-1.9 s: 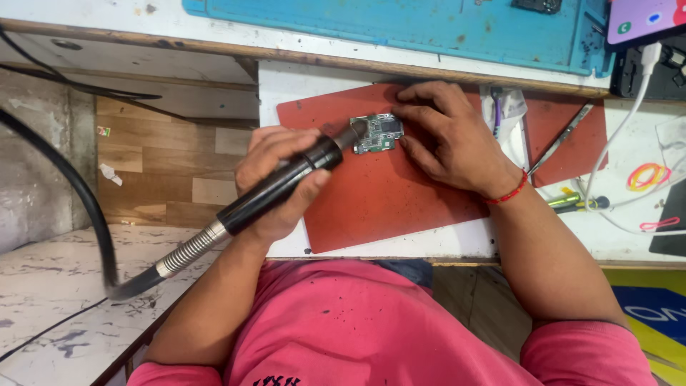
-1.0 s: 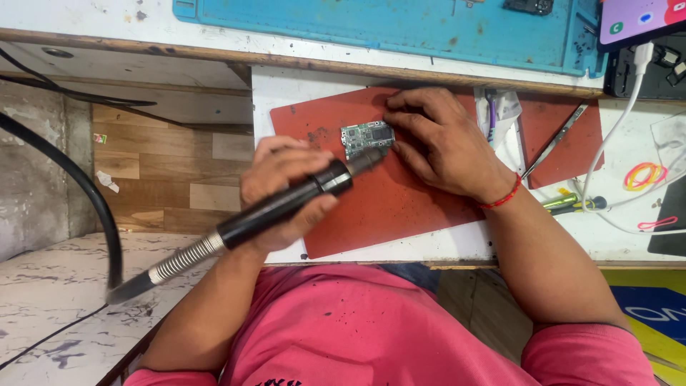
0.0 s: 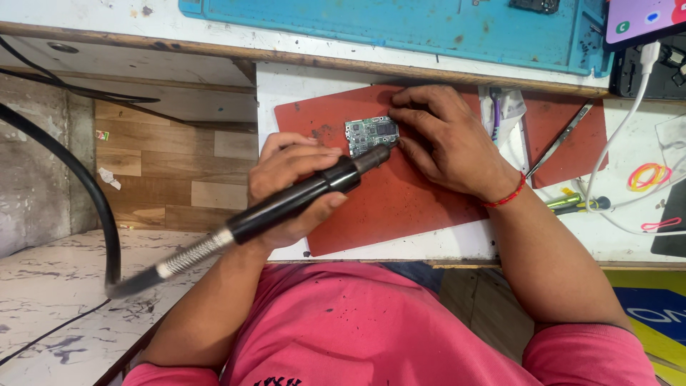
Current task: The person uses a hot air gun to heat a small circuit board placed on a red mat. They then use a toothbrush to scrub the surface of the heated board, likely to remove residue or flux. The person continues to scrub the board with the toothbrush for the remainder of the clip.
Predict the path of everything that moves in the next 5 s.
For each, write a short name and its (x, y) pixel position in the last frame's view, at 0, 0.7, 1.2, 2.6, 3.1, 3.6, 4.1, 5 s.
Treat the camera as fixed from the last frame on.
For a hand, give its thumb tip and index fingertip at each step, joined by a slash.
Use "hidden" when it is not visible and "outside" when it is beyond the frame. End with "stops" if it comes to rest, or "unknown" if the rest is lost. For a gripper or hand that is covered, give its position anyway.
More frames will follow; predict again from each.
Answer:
black hot air gun: (289, 202) (287, 209) (285, 204) (266, 197) (275, 204) (276, 197) stops
left hand: (345, 200)/(333, 160) (343, 202)/(331, 168) (342, 193)/(330, 162) (318, 184)/(310, 156) (328, 194)/(320, 162) (327, 182)/(316, 153) (329, 176)/(313, 144) (339, 186)/(322, 150)
right hand: (401, 141)/(395, 111) (401, 138)/(395, 108) (401, 136)/(395, 108) (401, 151)/(396, 112) (402, 150)/(397, 109) (405, 152)/(397, 109) (409, 155)/(395, 117) (401, 148)/(391, 114)

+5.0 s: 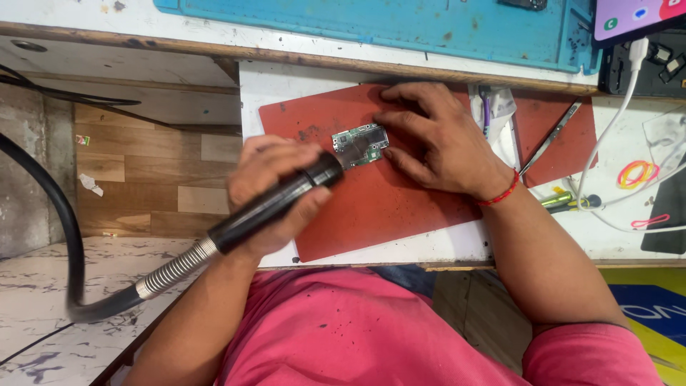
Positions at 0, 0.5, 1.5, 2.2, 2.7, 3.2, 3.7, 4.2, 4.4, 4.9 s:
small green circuit board: (360, 145) (366, 138) (372, 128) (368, 139) (361, 140) (361, 140) (359, 135) (360, 139) (361, 133) (361, 143)
left hand: (330, 192)/(311, 155) (324, 180)/(303, 147) (329, 197)/(313, 160) (325, 197)/(307, 156) (333, 210)/(317, 171) (333, 209)/(319, 173) (322, 194)/(302, 156) (316, 181)/(296, 147) (322, 195)/(303, 158) (321, 188)/(304, 150)

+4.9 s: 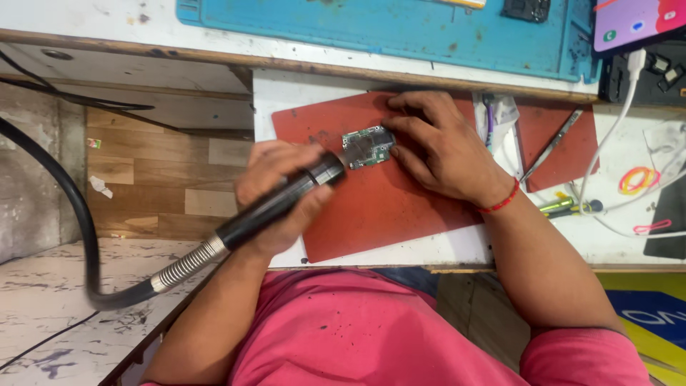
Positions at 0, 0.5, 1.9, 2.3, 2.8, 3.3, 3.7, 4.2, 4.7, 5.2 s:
black hot air gun: (278, 203) (274, 204) (279, 205) (286, 213) (295, 214) (285, 207) (284, 205) (290, 213) (286, 207) (274, 199)
small green circuit board: (368, 147) (365, 145) (365, 142) (368, 135) (366, 140) (367, 144) (367, 143) (368, 141) (363, 151) (382, 138)
left hand: (329, 188)/(314, 152) (327, 190)/(312, 159) (331, 189)/(311, 155) (341, 211)/(327, 173) (348, 216)/(337, 180) (340, 197)/(328, 164) (337, 200)/(327, 167) (344, 209)/(331, 178) (336, 197)/(321, 161) (320, 181)/(302, 150)

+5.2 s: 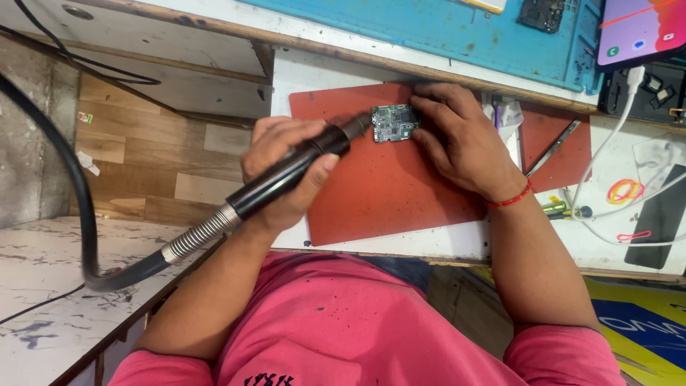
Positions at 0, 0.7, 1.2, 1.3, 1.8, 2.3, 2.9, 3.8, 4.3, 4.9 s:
black hot air gun: (285, 174) (289, 171) (298, 178) (304, 186) (310, 192) (310, 196) (286, 176) (305, 183) outside outside
small green circuit board: (394, 123) (397, 130) (393, 131) (388, 128) (385, 131) (385, 136) (390, 142) (382, 121) stops
left hand: (333, 159)/(317, 127) (341, 158)/(325, 129) (350, 170)/(335, 132) (355, 189)/(346, 148) (362, 197)/(352, 158) (362, 202)/(354, 165) (334, 159)/(321, 131) (345, 206)/(324, 144) outside outside
right hand: (415, 134)/(413, 97) (407, 147)/(404, 107) (413, 143)/(411, 104) (417, 138)/(411, 103) (414, 135)/(405, 106) (413, 138)/(405, 111) (403, 159)/(403, 118) (352, 193)/(339, 135) (398, 155)/(445, 104) (432, 156)/(447, 141)

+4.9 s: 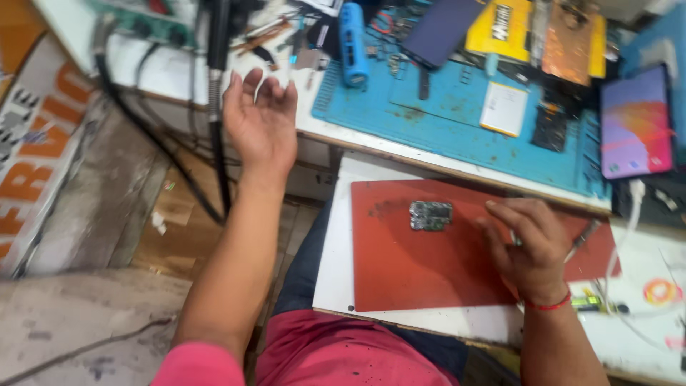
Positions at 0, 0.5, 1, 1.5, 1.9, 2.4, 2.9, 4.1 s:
small green circuit board: (431, 216) (455, 197) stops
purple and teal toothbrush: (543, 206) (543, 206) (535, 234) (518, 235) (520, 227) (488, 228) (450, 233) (477, 221)
left hand: (232, 78)/(256, 74) (437, 220)/(438, 187) (430, 220)/(430, 188) stops
right hand: (479, 215)/(491, 202) (561, 228)/(586, 217) (528, 254)/(550, 249) (536, 262)/(526, 247) (520, 239)/(524, 223) (501, 259)/(487, 219) (473, 257)/(452, 219) (494, 258)/(476, 216)

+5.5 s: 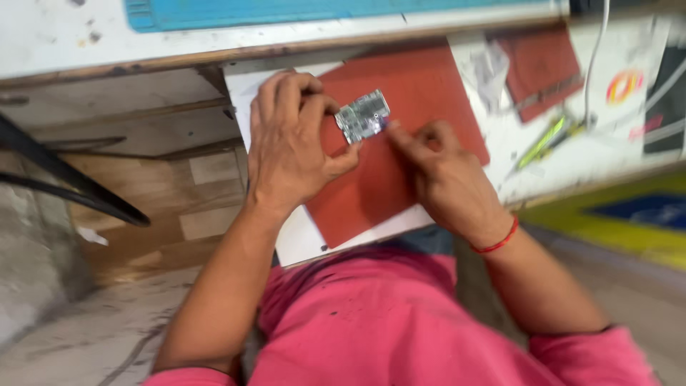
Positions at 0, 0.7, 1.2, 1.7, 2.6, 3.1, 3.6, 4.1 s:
small green circuit board: (362, 117) (364, 133) (363, 130) (361, 130) (347, 123) (341, 132) (348, 132) (349, 136)
purple and teal toothbrush: (400, 136) (384, 158) (377, 166) (412, 140) (384, 145) (394, 134) (381, 149) (389, 161)
left hand: (350, 152)/(327, 118) (350, 160)/(330, 133) (353, 160)/(337, 119) (355, 156)/(329, 126) (348, 152)/(321, 125) (347, 158)/(320, 128) (343, 162)/(323, 130) (342, 165)/(322, 134)
right hand: (419, 172)/(390, 133) (409, 181)/(376, 145) (402, 177)/(368, 144) (424, 168)/(402, 128) (412, 173)/(379, 139) (415, 167)/(382, 128) (404, 182)/(373, 146) (417, 183)/(380, 149)

